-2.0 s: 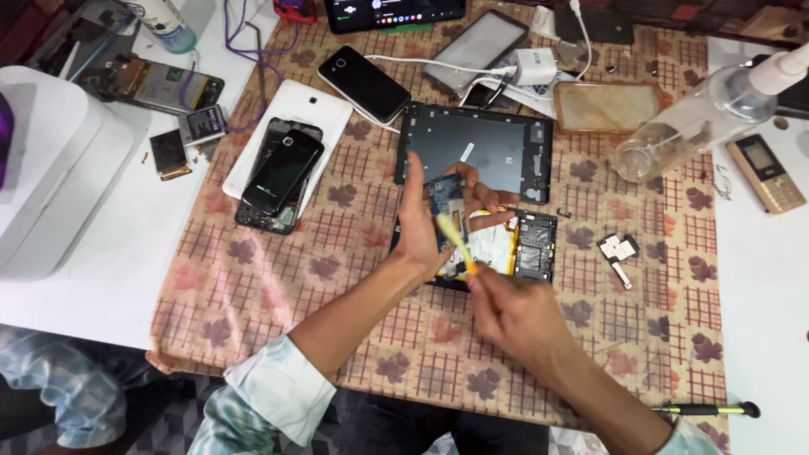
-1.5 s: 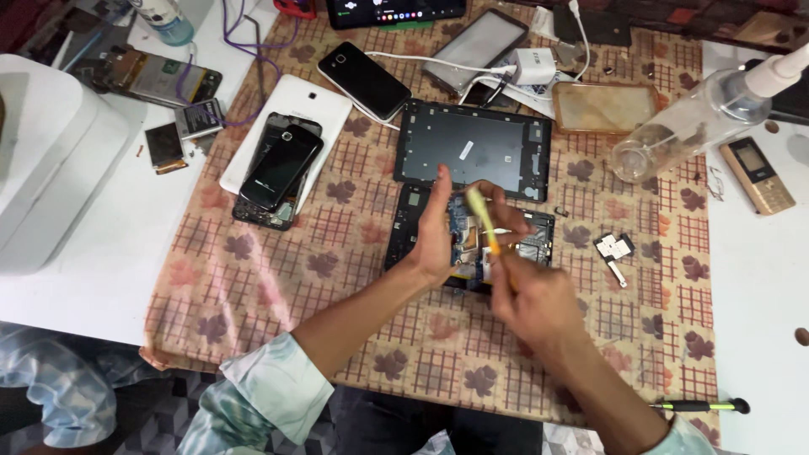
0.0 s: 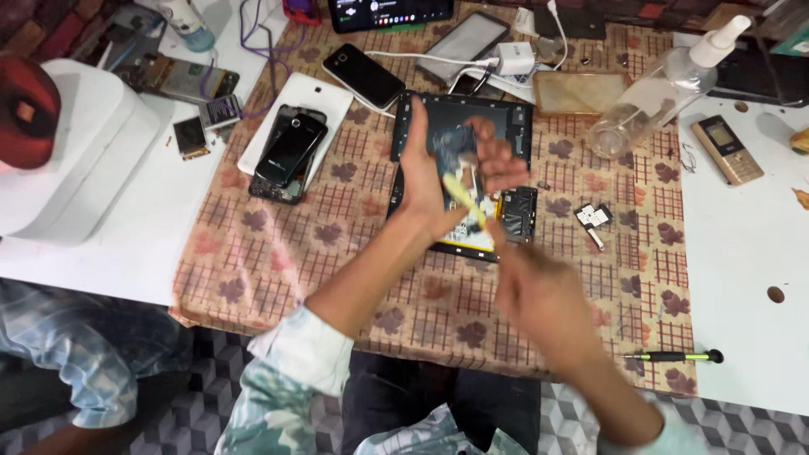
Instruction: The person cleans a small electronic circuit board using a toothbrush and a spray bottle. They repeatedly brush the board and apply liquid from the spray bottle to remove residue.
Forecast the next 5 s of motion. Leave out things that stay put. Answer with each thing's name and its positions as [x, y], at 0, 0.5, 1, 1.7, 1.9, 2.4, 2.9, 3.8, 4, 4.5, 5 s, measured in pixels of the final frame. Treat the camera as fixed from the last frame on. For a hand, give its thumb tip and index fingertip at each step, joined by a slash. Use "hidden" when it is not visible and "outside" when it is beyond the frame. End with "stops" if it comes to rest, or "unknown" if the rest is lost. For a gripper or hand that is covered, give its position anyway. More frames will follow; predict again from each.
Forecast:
blue circuit board: [460, 164] [440, 113] [428, 116] [425, 113] [429, 109] [443, 101] [434, 91] stops
yellow toothbrush: [487, 226] [474, 188] [471, 200] [457, 202] [452, 202] [454, 196] [456, 205] [470, 201] [457, 209] stops
left hand: [403, 97]/[479, 140] [368, 62]/[445, 89] [378, 46]/[421, 88] [387, 60]/[436, 56] [393, 61]/[440, 62] [402, 62]/[476, 64] [386, 51]/[455, 77] [384, 48]/[439, 89] stops
right hand: [505, 267]/[484, 225] [498, 222]/[477, 187] [484, 228]/[469, 194] [460, 226]/[455, 197] [460, 224]/[455, 195] [466, 222]/[459, 189] [470, 233]/[460, 202] [469, 240]/[458, 217] [465, 243]/[456, 209] [459, 239]/[451, 204] [457, 245]/[448, 218]

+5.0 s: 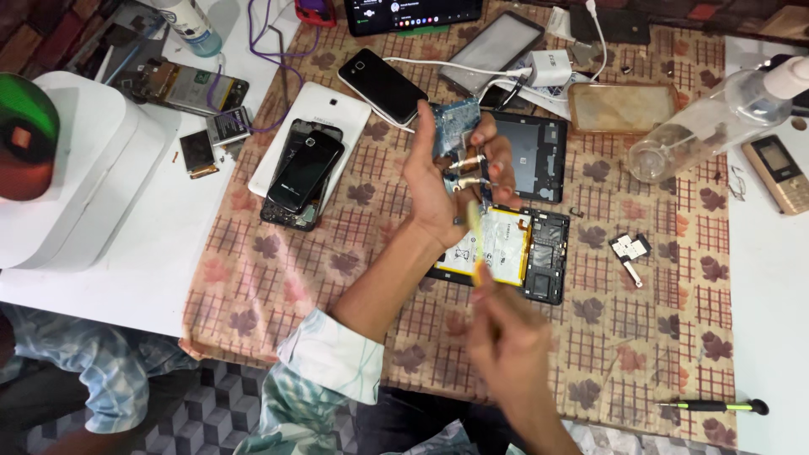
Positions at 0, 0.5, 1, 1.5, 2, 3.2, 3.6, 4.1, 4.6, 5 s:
blue circuit board: [463, 152] [463, 161] [459, 161] [469, 178] [479, 184] [500, 198] [502, 199] [496, 193] [493, 188] [486, 191]
yellow toothbrush: [480, 265] [476, 269] [482, 269] [505, 266] [508, 261] [527, 248] [548, 251] [512, 258] [512, 259] [475, 278]
left hand: [412, 102]/[470, 148] [420, 111]/[472, 157] [414, 112]/[467, 159] [431, 124]/[485, 172] [445, 128]/[494, 181] [482, 134]/[509, 200] [483, 137]/[513, 199] [466, 139]/[516, 192] [456, 140]/[508, 183] [453, 139]/[503, 184]
right hand: [483, 305]/[473, 276] [476, 310]/[471, 273] [489, 306]/[485, 266] [503, 305]/[502, 266] [510, 305]/[506, 266] [558, 282]/[540, 250] [568, 279]/[550, 250] [526, 292]/[512, 264] [502, 306]/[495, 277] [489, 308]/[483, 273]

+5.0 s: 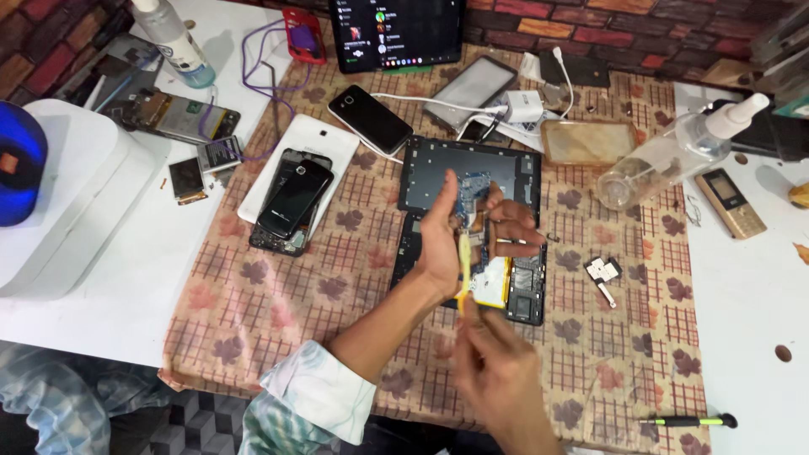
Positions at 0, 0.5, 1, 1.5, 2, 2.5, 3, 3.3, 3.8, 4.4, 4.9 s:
blue circuit board: [473, 217] [480, 220] [495, 231] [497, 234] [495, 232] [493, 231] [489, 221] [480, 217] [484, 229] [497, 232] [501, 241]
yellow toothbrush: [463, 298] [535, 272] [531, 273] [535, 276] [539, 277] [517, 273] [508, 278] [479, 289] [485, 292] [492, 291] [499, 281]
left hand: [443, 170]/[488, 211] [457, 164]/[496, 220] [480, 179]/[502, 244] [487, 182]/[503, 247] [479, 181]/[504, 245] [474, 175]/[499, 236] [465, 175]/[537, 193] [457, 176]/[518, 194] [461, 182]/[519, 205] [476, 183]/[533, 220] [477, 186]/[533, 222]
right hand: [476, 327]/[470, 293] [552, 296]/[540, 268] [559, 296]/[543, 267] [551, 297]/[537, 273] [552, 303]/[536, 271] [547, 296]/[532, 267] [513, 302]/[508, 279] [480, 319]/[480, 290] [482, 316]/[482, 289] [489, 308]/[493, 285] [492, 308]/[497, 283]

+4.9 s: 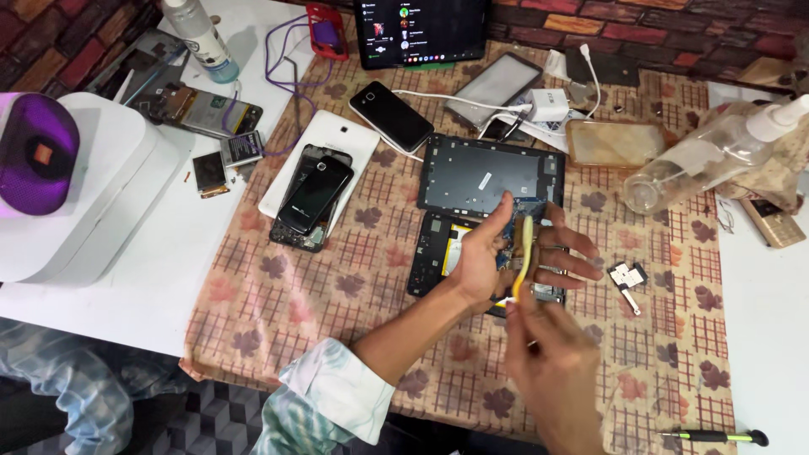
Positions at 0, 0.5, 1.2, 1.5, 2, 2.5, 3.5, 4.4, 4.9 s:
blue circuit board: [521, 244] [513, 234] [512, 233] [511, 237] [513, 237] [501, 230] [507, 236] [491, 229] [505, 240]
yellow toothbrush: [517, 286] [497, 307] [520, 283] [510, 285] [515, 285] [522, 297] [522, 303] [504, 322] [530, 291]
left hand: [497, 187]/[556, 225] [487, 186]/[545, 222] [487, 187]/[539, 220] [490, 193]/[536, 221] [494, 193]/[548, 224] [473, 176]/[552, 203] [484, 180]/[549, 225] [465, 170]/[514, 214] [488, 181]/[530, 228]
right hand: [509, 313]/[516, 288] [494, 334]/[500, 307] [504, 326]/[507, 301] [498, 326]/[503, 297] [506, 323]/[508, 294] [521, 324]/[523, 297] [519, 331]/[523, 303] [503, 352]/[505, 326] [539, 321]/[537, 297]

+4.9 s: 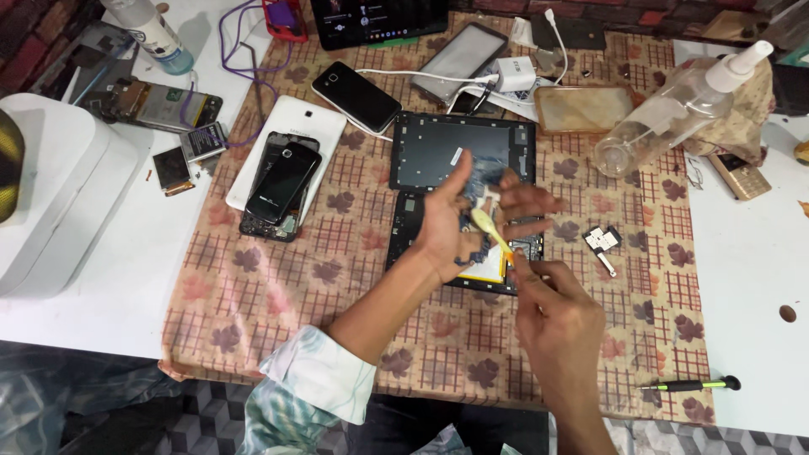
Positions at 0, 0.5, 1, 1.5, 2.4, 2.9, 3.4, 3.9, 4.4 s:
blue circuit board: [480, 206] [487, 206] [486, 208] [478, 201] [480, 202] [476, 199] [491, 207] [515, 227] [506, 221]
yellow toothbrush: [509, 255] [521, 258] [513, 255] [484, 260] [483, 265] [476, 274] [589, 323] [495, 332] [495, 325]
left hand: [459, 147]/[504, 192] [467, 152]/[518, 194] [464, 154]/[513, 191] [459, 155]/[490, 188] [457, 154]/[495, 189] [443, 149]/[509, 175] [458, 148]/[521, 189] [492, 176]/[536, 218] [488, 172]/[519, 223]
right hand: [519, 283]/[516, 260] [538, 279]/[525, 258] [531, 276]/[524, 253] [477, 294]/[481, 267] [474, 302]/[475, 273] [479, 305]/[480, 279] [576, 310]/[559, 340] [470, 318]/[491, 255] [472, 315]/[486, 254]

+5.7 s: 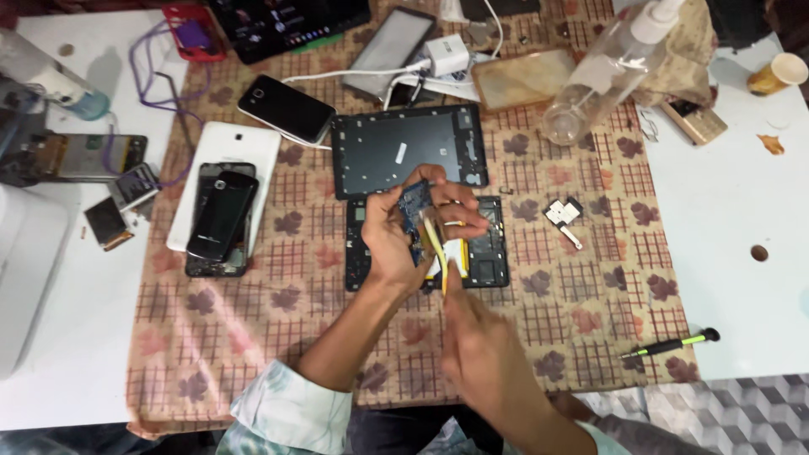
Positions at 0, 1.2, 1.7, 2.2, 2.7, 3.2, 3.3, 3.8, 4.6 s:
blue circuit board: [418, 221] [426, 227] [419, 224] [405, 217] [403, 214] [400, 214] [402, 213] [427, 227] [435, 234]
yellow toothbrush: [445, 272] [442, 242] [491, 241] [537, 259] stops
clear spray bottle: [609, 75] [609, 75] [609, 75] [609, 75] [595, 172] [549, 306] [549, 308] [534, 310] [541, 312]
left hand: [398, 184]/[448, 185] [407, 175]/[479, 170] [392, 171]/[457, 157] [370, 165]/[431, 145] [371, 162]/[430, 146] [366, 162]/[427, 144] [367, 161]/[429, 144] [402, 165]/[477, 161] [417, 169]/[486, 173]
right hand: [457, 324]/[457, 261] [449, 288]/[438, 253] [506, 267]/[496, 240] [587, 172]/[644, 121] [571, 156]/[648, 24] [537, 315]/[557, 215] [535, 317]/[555, 219] [507, 305]/[503, 240] [551, 309]/[524, 295]

